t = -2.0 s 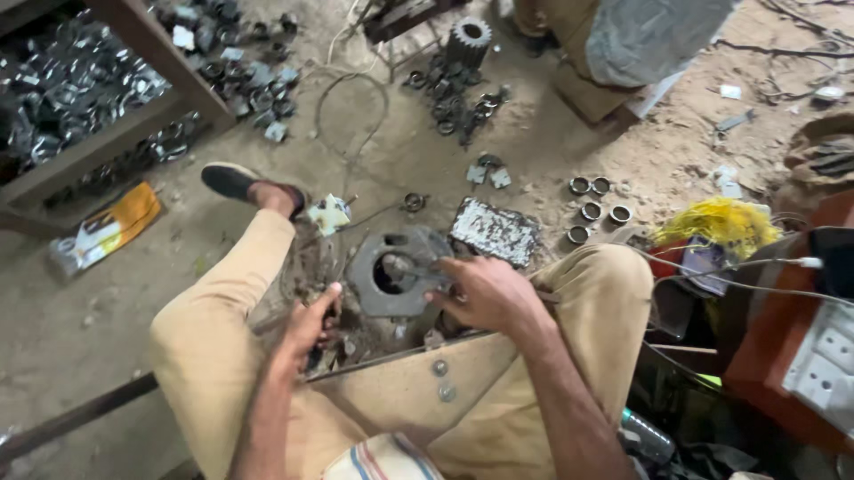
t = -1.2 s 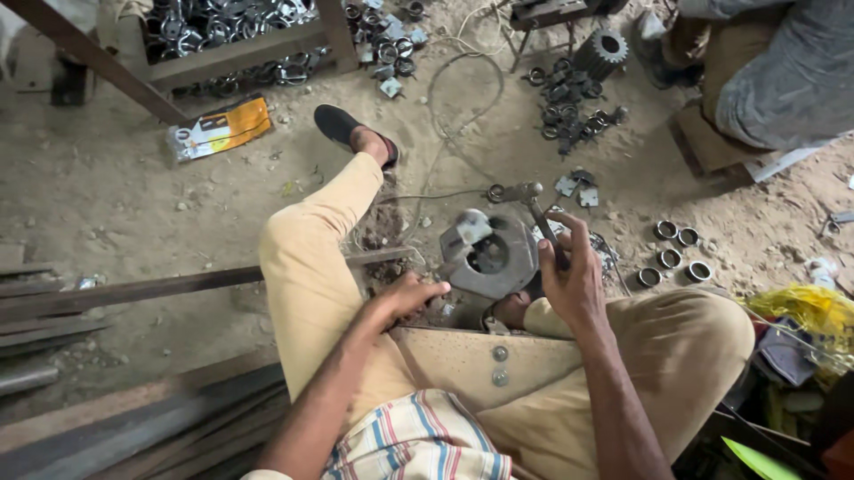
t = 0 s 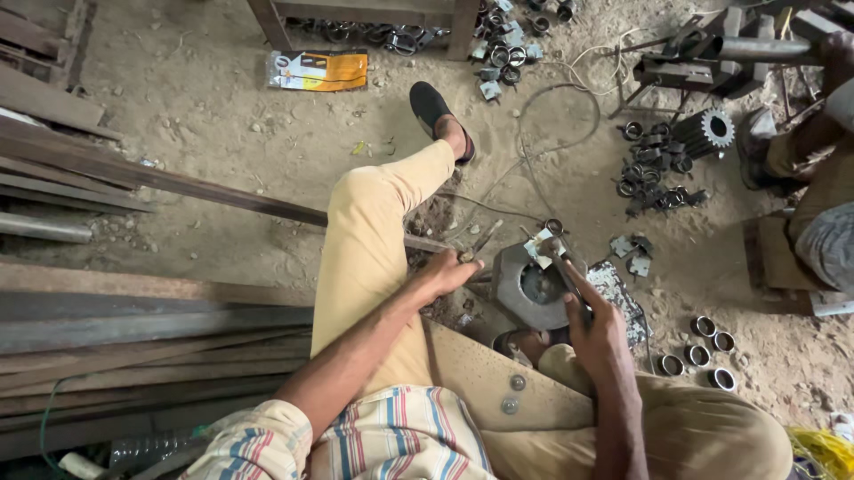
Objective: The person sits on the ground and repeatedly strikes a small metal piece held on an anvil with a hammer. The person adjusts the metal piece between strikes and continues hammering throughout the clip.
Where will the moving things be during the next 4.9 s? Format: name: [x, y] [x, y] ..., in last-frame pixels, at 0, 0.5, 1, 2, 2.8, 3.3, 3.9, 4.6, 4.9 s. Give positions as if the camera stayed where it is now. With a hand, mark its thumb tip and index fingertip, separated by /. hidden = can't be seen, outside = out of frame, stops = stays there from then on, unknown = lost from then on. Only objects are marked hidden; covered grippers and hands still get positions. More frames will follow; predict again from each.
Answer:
ball-peen hammer: [566, 275] [569, 274] [566, 274] [569, 274] [569, 269] [564, 271] [595, 255] [608, 259] [578, 257]
metal pliers: [472, 252] [471, 256] [472, 255] [473, 255] [477, 248] [493, 248] [483, 249] [495, 252] [486, 253]
left hand: [481, 265]/[467, 268] [474, 268]/[463, 258] [476, 269]/[464, 262] [476, 268]/[462, 256] [481, 260]/[475, 245] [496, 262]/[489, 237] [489, 264]/[470, 262] stops
right hand: [568, 297]/[569, 263] [571, 296]/[572, 264] [566, 295]/[571, 263] [567, 294]/[572, 261] [571, 290]/[572, 257] [566, 289]/[568, 255] [598, 292]/[602, 256] [607, 296]/[612, 257] [583, 288]/[588, 251]

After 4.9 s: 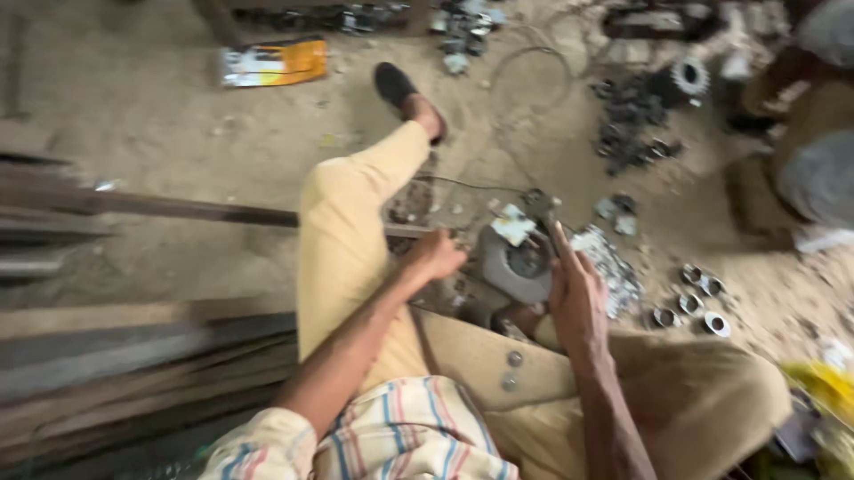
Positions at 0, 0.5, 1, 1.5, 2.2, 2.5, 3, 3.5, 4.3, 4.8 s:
ball-peen hammer: [551, 232] [539, 243] [538, 238] [557, 236] [530, 239] [590, 248] [568, 253] [594, 256] [603, 248] [560, 243]
right hand: [560, 263]/[561, 225] [548, 262]/[542, 226] [546, 264]/[540, 224] [557, 263]/[564, 230] [539, 272]/[535, 235] [575, 275]/[587, 242] [561, 275]/[575, 242] [569, 268]/[569, 254] [582, 259]/[581, 257] [555, 262]/[557, 263]

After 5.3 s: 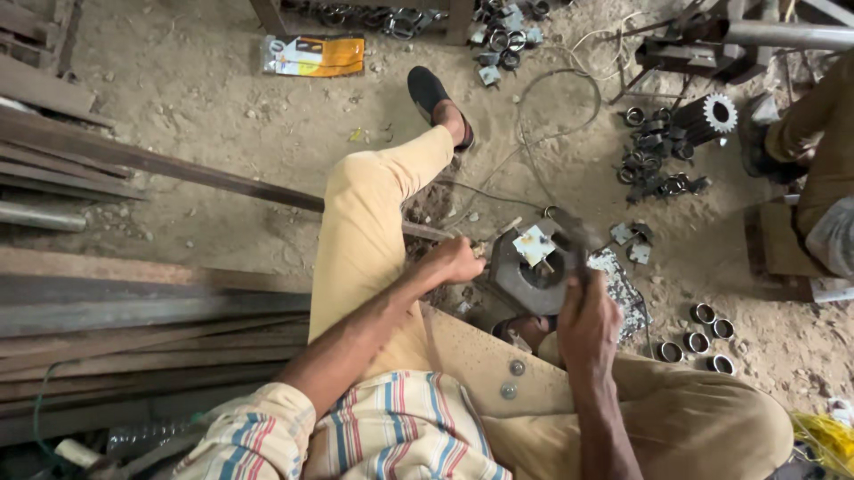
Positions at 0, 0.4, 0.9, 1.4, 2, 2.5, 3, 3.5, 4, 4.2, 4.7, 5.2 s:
ball-peen hammer: [578, 256] [566, 251] [559, 267] [560, 269] [558, 266] [558, 265] [566, 264] [571, 256] [568, 258] [591, 253] [584, 253] [563, 256]
right hand: [573, 274]/[576, 278] [558, 279]/[565, 280] [553, 293]/[562, 289] [554, 295]/[567, 282] [554, 294]/[562, 285] [554, 294]/[561, 288] [559, 288]/[565, 293] [568, 281]/[574, 285] [567, 282]/[568, 286] [582, 280]/[594, 274] [584, 282]/[590, 272] [569, 281]/[568, 277]

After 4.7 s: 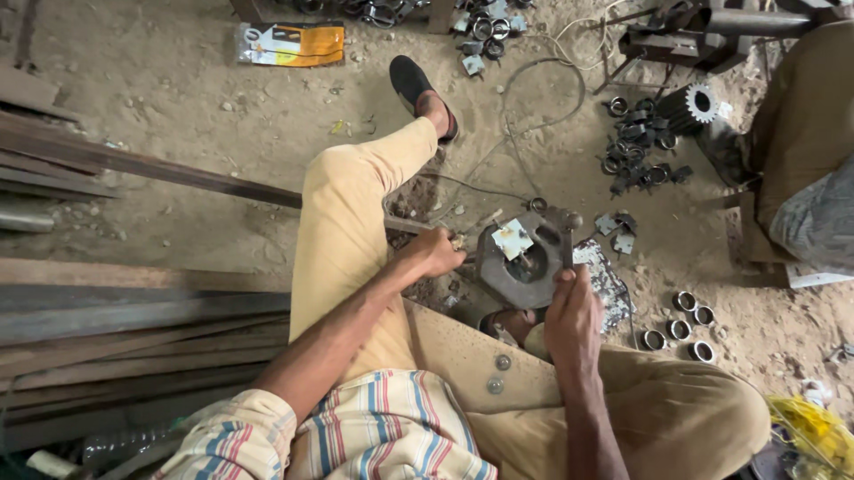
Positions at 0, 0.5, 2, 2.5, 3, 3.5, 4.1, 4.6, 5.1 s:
ball-peen hammer: [566, 248] [546, 251] [529, 244] [538, 245] [544, 257] [540, 255] [533, 256] stops
right hand: [567, 277]/[573, 267] [552, 276]/[551, 271] [535, 264]/[535, 268] [538, 271]/[539, 271] [549, 280]/[551, 284] [543, 284]/[550, 274] [537, 274]/[536, 286] stops

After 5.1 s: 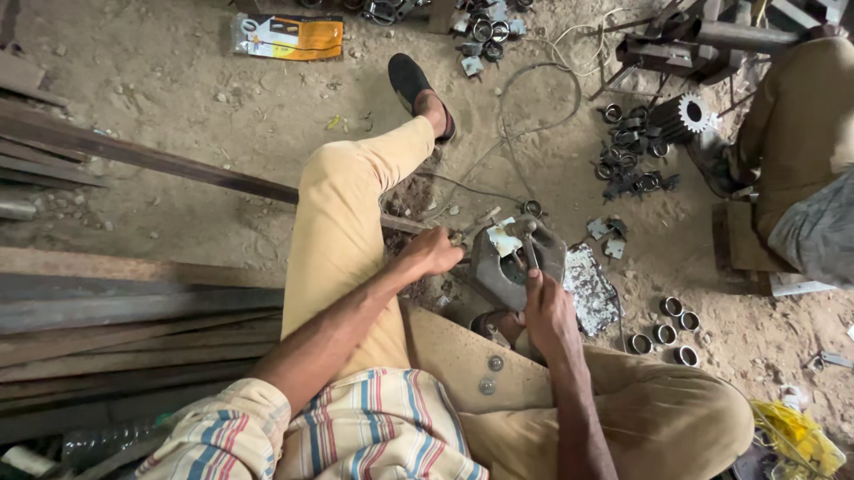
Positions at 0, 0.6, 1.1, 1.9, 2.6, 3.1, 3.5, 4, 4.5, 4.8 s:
ball-peen hammer: [530, 252] [553, 255] [540, 249] [556, 249] [542, 247] [550, 249] [548, 246] [534, 245] [526, 249] [525, 248]
metal pliers: [463, 233] [461, 234] [461, 232] [458, 232] [458, 232] [456, 234] [461, 227] [441, 228] stops
small shiny metal plate piece: [504, 239] [503, 238] [505, 236] [502, 235] [502, 233] [501, 235] [505, 226] [481, 229] stops
right hand: [532, 274]/[531, 280] [550, 279]/[556, 272] [545, 278]/[545, 278] [551, 275]/[552, 268] [542, 277]/[547, 272] [555, 273]/[554, 273] [549, 263]/[540, 277] [541, 265]/[540, 269] [525, 265]/[533, 267] [523, 267]/[530, 268]

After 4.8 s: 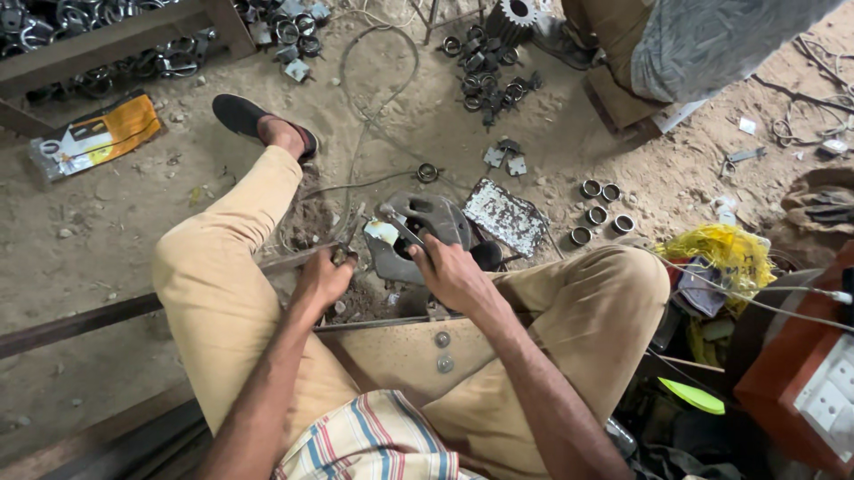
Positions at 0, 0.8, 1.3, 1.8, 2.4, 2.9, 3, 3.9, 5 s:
ball-peen hammer: [407, 233] [415, 230] [414, 232] [427, 215] [429, 219] [423, 224] [399, 233] [400, 250] [461, 218]
metal pliers: [342, 248] [360, 241] [361, 242] [360, 242] [360, 242] [349, 239] stops
small shiny metal plate piece: [382, 231] [399, 228] [400, 228] [400, 222] [401, 220] [390, 216] [384, 222] [393, 214] [391, 220]
left hand: [354, 258]/[343, 255] [365, 260]/[353, 259] [367, 262]/[359, 270] [370, 256]/[352, 260] [366, 259]/[350, 262] [353, 254]/[339, 257] stops
right hand: [413, 252]/[424, 248] [425, 263]/[427, 242] [421, 250]/[430, 255] [434, 245]/[442, 224] [431, 241]/[428, 245] [430, 252]/[438, 235] [411, 254]/[419, 241] [415, 265]/[423, 269] [461, 248]/[459, 259]

